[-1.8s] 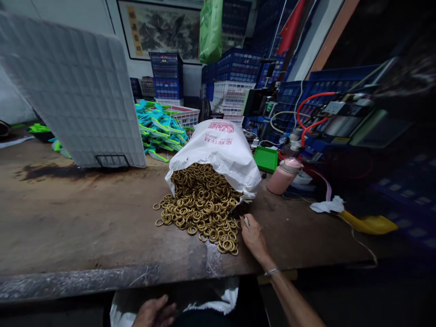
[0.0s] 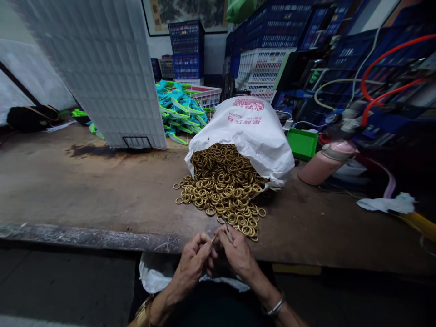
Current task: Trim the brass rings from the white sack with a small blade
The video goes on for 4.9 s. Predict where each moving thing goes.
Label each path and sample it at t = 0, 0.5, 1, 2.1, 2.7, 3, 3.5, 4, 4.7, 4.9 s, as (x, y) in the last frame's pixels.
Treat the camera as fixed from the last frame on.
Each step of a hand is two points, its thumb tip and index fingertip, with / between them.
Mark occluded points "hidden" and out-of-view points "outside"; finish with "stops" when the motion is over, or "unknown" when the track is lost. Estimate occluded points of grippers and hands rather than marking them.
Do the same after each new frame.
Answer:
small blade with white-wrapped handle: (229, 233) (216, 242) (244, 225) (229, 229) (222, 231) (221, 231) (218, 230) (212, 241) (262, 213) (270, 202)
brass ring: hidden hidden hidden (216, 237) (208, 236) (208, 238) (206, 240) (201, 237) (207, 240) (210, 242)
left hand: (215, 240)/(212, 246) (211, 237)/(207, 245) (211, 246)/(211, 256) (213, 236)/(213, 234) (208, 235)/(207, 247) (207, 238)/(208, 246) (207, 238)/(206, 245) (205, 235)/(201, 240) (208, 242)/(207, 247) (211, 242)/(207, 244)
right hand: (219, 231)/(216, 239) (225, 250)/(216, 245) (250, 231)/(242, 225) (219, 233)/(221, 233) (206, 236)/(210, 243) (209, 233)/(211, 244) (209, 234)/(209, 242) (220, 249)/(210, 243) (271, 218)/(261, 212) (279, 208)/(271, 196)

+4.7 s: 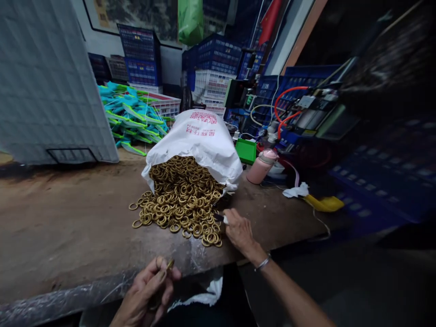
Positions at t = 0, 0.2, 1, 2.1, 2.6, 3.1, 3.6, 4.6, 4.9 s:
small blade with white-wrapped handle: (223, 218) (228, 205) (228, 203) (187, 251) (182, 259) (181, 249) (172, 234) (181, 236) (181, 241)
brass ring: (170, 265) (173, 267) (161, 296) hidden hidden hidden hidden hidden hidden
brass ring: hidden hidden hidden (174, 257) (170, 261) (174, 268) (144, 286) hidden hidden
left hand: (171, 268)/(171, 273) (174, 267)/(172, 270) (171, 261)/(168, 269) (174, 255)/(172, 266) (167, 257)/(166, 268) (167, 267)/(167, 278) (149, 261)/(155, 262) (168, 246)/(166, 258) (160, 247)/(161, 256)
right hand: (230, 221)/(222, 217) (235, 209)/(229, 200) (233, 206)/(230, 200) (175, 254)/(180, 263) (187, 261)/(178, 260) (190, 252)/(184, 248) (182, 236)/(176, 233) (171, 239)/(173, 247) (177, 244)/(174, 248)

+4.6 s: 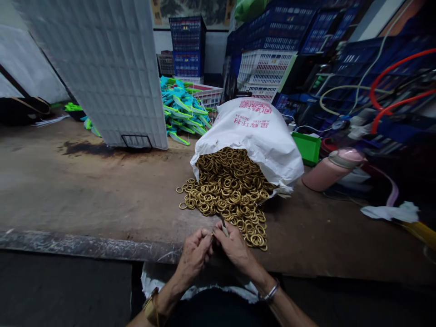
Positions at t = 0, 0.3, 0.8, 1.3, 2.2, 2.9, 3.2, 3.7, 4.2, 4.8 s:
small blade with white-wrapped handle: (225, 228) (224, 232) (214, 240) (214, 238) (217, 230) (216, 229) (218, 227) (217, 231) (220, 227) (210, 244)
left hand: (214, 234)/(211, 244) (207, 233)/(206, 241) (204, 233)/(203, 242) (206, 235)/(204, 246) (199, 234)/(200, 244) (202, 237)/(201, 245) (202, 237)/(204, 246) (203, 238)/(203, 246) (202, 240)/(200, 248) (198, 238)/(197, 248)
right hand: (215, 228)/(217, 236) (219, 234)/(216, 237) (223, 250)/(212, 240) (221, 244)/(212, 240) (203, 236)/(205, 247) (204, 231)/(208, 243) (204, 230)/(208, 241) (203, 234)/(208, 241) (207, 234)/(209, 242) (218, 256)/(204, 246)

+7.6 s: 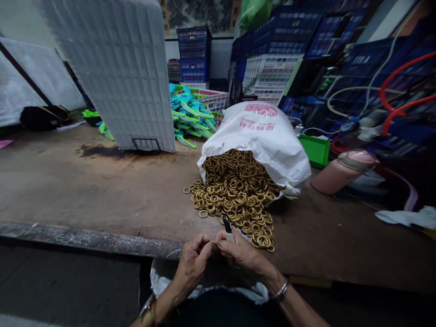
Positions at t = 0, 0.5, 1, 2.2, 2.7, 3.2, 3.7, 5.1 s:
small blade with white-wrapped handle: (229, 232) (225, 232) (220, 246) (207, 226) (197, 219) (221, 230) (217, 239) (217, 232)
brass ring: (213, 243) (213, 244) (208, 240) (192, 242) hidden hidden hidden hidden
left hand: (214, 242)/(216, 251) (217, 244)/(215, 253) (208, 239)/(208, 246) (196, 239)/(196, 245) (183, 233)/(185, 240) (204, 235)/(206, 240) (211, 244)/(209, 254) (209, 238)/(207, 251)
right hand: (216, 242)/(221, 248) (215, 237)/(219, 246) (226, 250)/(216, 245) (216, 233)/(208, 224) (208, 221)/(205, 217) (208, 234)/(211, 244) stops

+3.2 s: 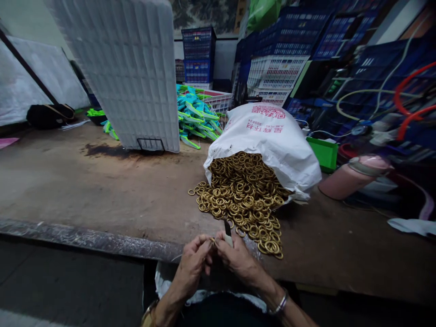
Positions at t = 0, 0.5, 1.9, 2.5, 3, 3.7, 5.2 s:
small blade with white-wrapped handle: (228, 234) (224, 244) (224, 237) (227, 233) (218, 247) (225, 231) (239, 234)
left hand: (211, 240)/(213, 245) (218, 249)/(217, 259) (216, 243)/(214, 257) (215, 243)/(214, 254) (216, 243)/(212, 252) (212, 245)/(214, 255) (216, 248)/(223, 241)
right hand: (215, 239)/(218, 249) (216, 240)/(218, 248) (216, 236)/(218, 245) (217, 233)/(219, 245) (227, 255)/(218, 250) (237, 233)/(231, 227) (225, 236)/(230, 241)

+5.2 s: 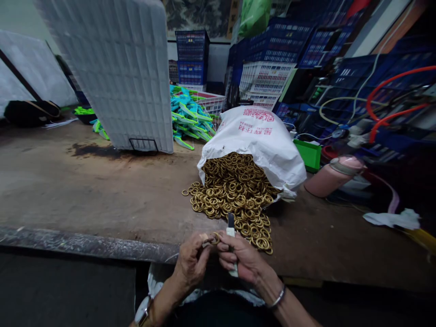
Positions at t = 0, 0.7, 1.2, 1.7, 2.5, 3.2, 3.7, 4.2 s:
small blade with white-wrapped handle: (231, 232) (219, 240) (226, 235) (213, 247) (231, 232) (229, 241) (228, 233) (225, 233)
brass ring: (215, 239) (208, 241) (211, 241) (203, 241) (197, 266) hidden hidden hidden
brass ring: hidden hidden hidden hidden hidden (217, 236) (213, 246) (212, 243)
left hand: (209, 246)/(216, 239) (212, 244)/(211, 248) (210, 241)/(208, 249) (208, 239)/(205, 246) (205, 247)/(205, 251) (205, 241)/(200, 248) (213, 241)/(207, 253) (210, 239)/(209, 246)
right hand: (218, 234)/(223, 238) (209, 236)/(212, 247) (218, 232)/(216, 241) (224, 255)/(212, 246) (238, 234)/(237, 233) (221, 236)/(220, 242) (215, 239)/(219, 249) (214, 239)/(215, 242)

